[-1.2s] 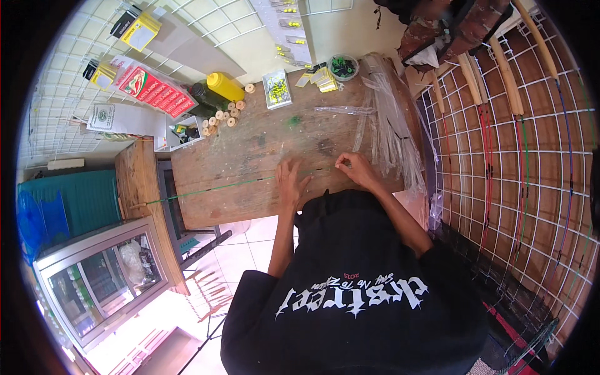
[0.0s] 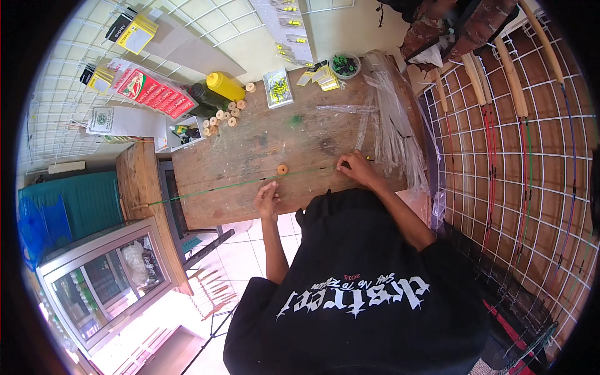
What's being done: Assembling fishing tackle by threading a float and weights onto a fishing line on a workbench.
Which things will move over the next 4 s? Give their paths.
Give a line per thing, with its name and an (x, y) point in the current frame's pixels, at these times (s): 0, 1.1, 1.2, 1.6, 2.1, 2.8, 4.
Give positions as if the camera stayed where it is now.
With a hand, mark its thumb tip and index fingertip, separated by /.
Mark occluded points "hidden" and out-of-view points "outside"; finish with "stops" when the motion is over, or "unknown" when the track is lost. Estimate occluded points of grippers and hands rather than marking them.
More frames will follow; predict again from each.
left hand: (274, 184)/(273, 183) (257, 194)/(247, 185) (261, 194)/(247, 186) (312, 180)/(310, 180) (321, 173)/(321, 171) (315, 175)/(309, 180) (314, 165)/(312, 163)

